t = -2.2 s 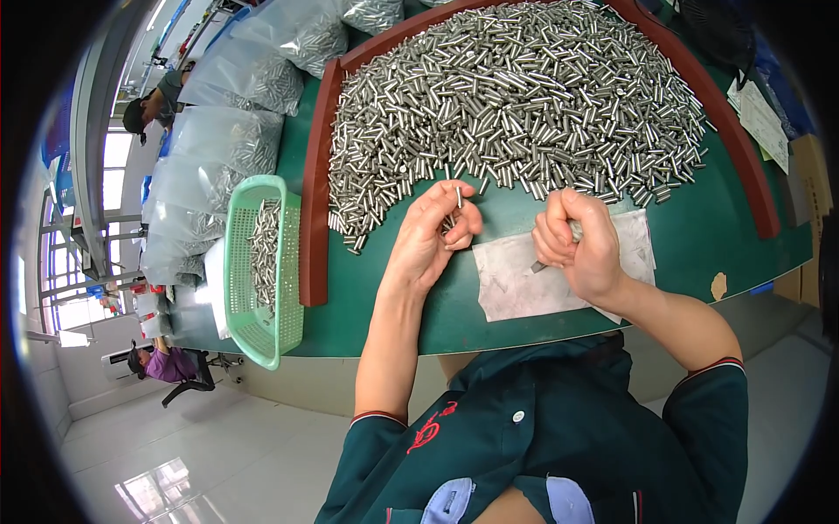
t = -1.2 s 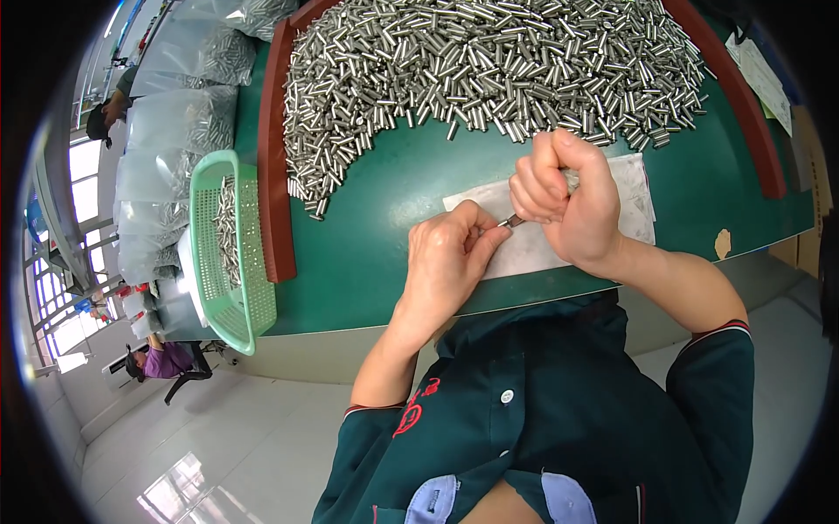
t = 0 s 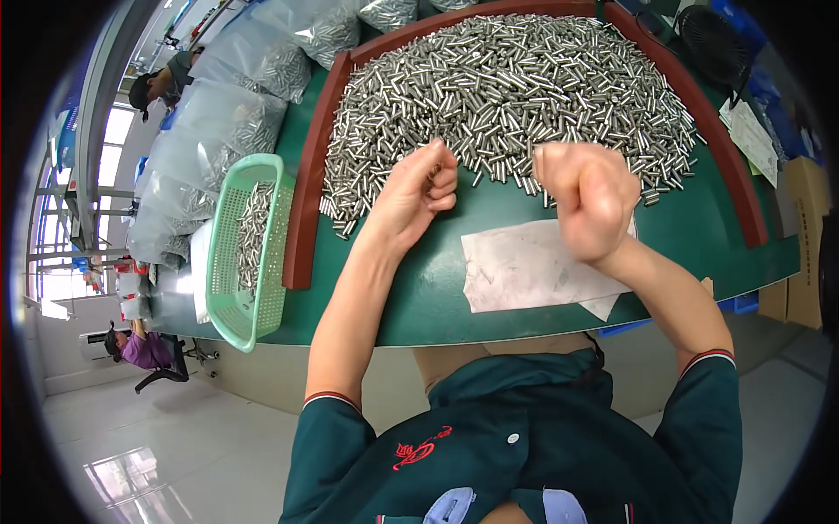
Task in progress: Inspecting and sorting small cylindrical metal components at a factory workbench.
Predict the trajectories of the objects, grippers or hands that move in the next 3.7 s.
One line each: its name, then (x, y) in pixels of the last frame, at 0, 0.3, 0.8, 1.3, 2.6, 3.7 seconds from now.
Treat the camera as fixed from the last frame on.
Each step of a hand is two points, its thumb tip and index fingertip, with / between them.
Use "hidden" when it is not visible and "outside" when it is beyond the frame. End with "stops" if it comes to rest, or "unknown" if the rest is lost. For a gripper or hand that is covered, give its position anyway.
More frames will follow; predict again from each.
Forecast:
small metal scraper with wrapped handle: hidden hidden (525, 212) (527, 211) hidden (573, 195)
handful of small metal cylinders: (488, 226) (480, 210) (464, 179) (467, 182) (452, 188) (442, 184)
left hand: (443, 153)/(452, 164) (468, 187)/(477, 177) (465, 178)/(469, 180) (467, 178)/(481, 176) (479, 180)/(478, 179) (474, 174)/(469, 178)
right hand: (578, 165)/(571, 202) (560, 223)/(563, 237) (572, 184)/(570, 229) (569, 171)/(570, 218) unknown

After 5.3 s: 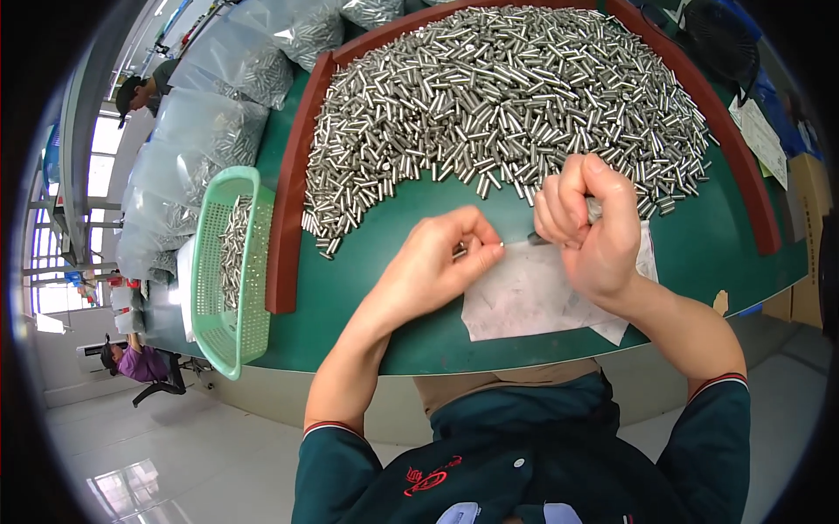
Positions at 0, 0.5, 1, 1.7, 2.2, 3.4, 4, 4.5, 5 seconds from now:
small metal scraper with wrapped handle: (540, 238) (519, 260) (514, 258) (508, 256) (519, 263) stops
handful of small metal cylinders: (460, 250) (483, 267) (482, 268) (463, 263) (424, 212) (459, 194) (456, 198) (456, 201) (482, 268)
left hand: (494, 251)/(482, 250) (491, 271)/(477, 270) (490, 271)/(475, 271) (484, 263)/(472, 264) (430, 181)/(450, 190) (450, 195)/(460, 193) (453, 200)/(457, 199) (452, 198)/(467, 195) (498, 270)/(486, 267)
right hand: (583, 161)/(581, 222) (560, 176)/(562, 236) unknown

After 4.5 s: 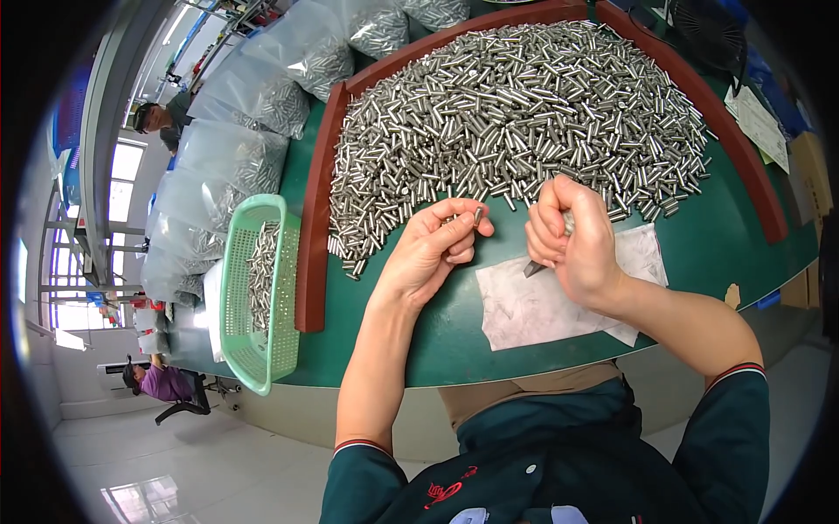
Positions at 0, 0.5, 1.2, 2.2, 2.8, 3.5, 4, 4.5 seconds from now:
small metal scraper with wrapped handle: (534, 267) (533, 267) (536, 273) (547, 254) (572, 211) (569, 225) (556, 241) (557, 240)
handful of small metal cylinders: (472, 217) (499, 279) (502, 282) (478, 271) (467, 244) (481, 230) (477, 215) (466, 230)
left hand: (468, 215)/(482, 211) (514, 280)/(503, 277) (515, 286)/(498, 283) (502, 267)/(494, 273) (472, 202)/(488, 219) (478, 211)/(481, 225) (478, 210)/(489, 206) (462, 195)/(481, 207)
right hand: (553, 184)/(563, 229) (554, 181)/(558, 232) (562, 189)/(568, 246) (577, 179)/(583, 233) (619, 136)/(616, 180) (606, 145)/(609, 189) (591, 151)/(593, 208) unknown

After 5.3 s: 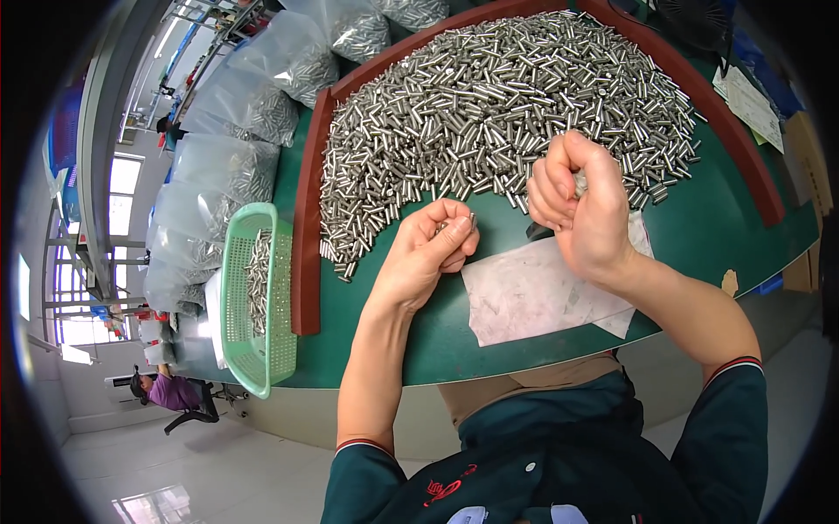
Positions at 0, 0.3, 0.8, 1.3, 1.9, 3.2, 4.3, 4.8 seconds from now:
small metal scraper with wrapped handle: (537, 231) (536, 234) (515, 265) (511, 265) (506, 265) (512, 266) stops
handful of small metal cylinders: (446, 227) (448, 239) (478, 278) (477, 278) (470, 274) (441, 240) hidden hidden
left hand: (465, 218)/(468, 224) (478, 233)/(476, 235) (491, 277)/(478, 275) (494, 279)/(479, 276) (491, 271)/(477, 273) (419, 205)/(443, 219) (429, 199)/(431, 190) (456, 200)/(459, 192)
right hand: (564, 139)/(573, 190) (565, 141)/(574, 194) (537, 181)/(544, 237) unknown

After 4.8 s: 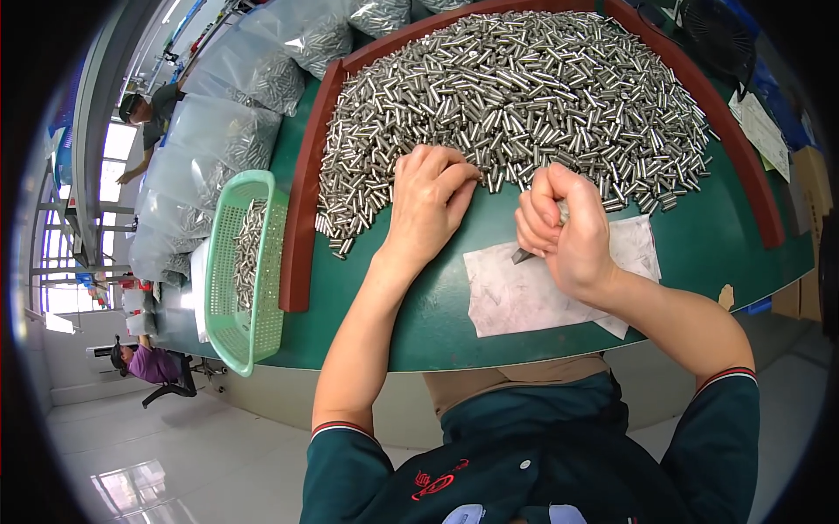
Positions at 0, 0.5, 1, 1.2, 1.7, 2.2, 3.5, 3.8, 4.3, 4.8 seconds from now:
small metal cylinder: hidden (496, 248) (499, 263) (498, 264) (500, 264) hidden (463, 214) (457, 213) (442, 201) (442, 206)
left hand: (464, 185)/(469, 177) (478, 254)/(475, 247) (484, 269)/(478, 267) (483, 270)/(477, 268) (485, 272)/(481, 268) (486, 268)/(482, 264) (456, 211)/(476, 206) (439, 197)/(462, 202) (425, 193)/(445, 173) (430, 197)/(447, 176)

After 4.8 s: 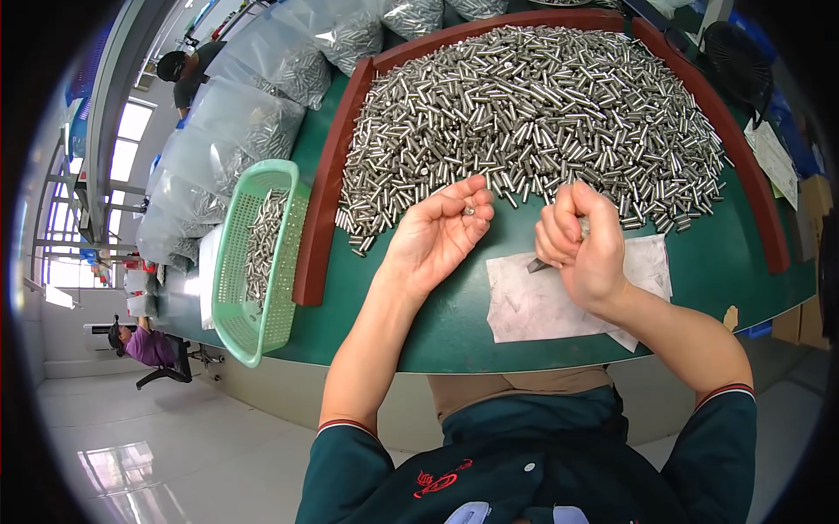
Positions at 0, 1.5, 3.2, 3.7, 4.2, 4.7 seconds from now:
small metal cylinder: hidden (492, 198) (485, 200) (517, 271) stops
left hand: (459, 201)/(476, 182) (488, 201)/(496, 199) (479, 194)/(492, 197) (510, 279)/(501, 270) stops

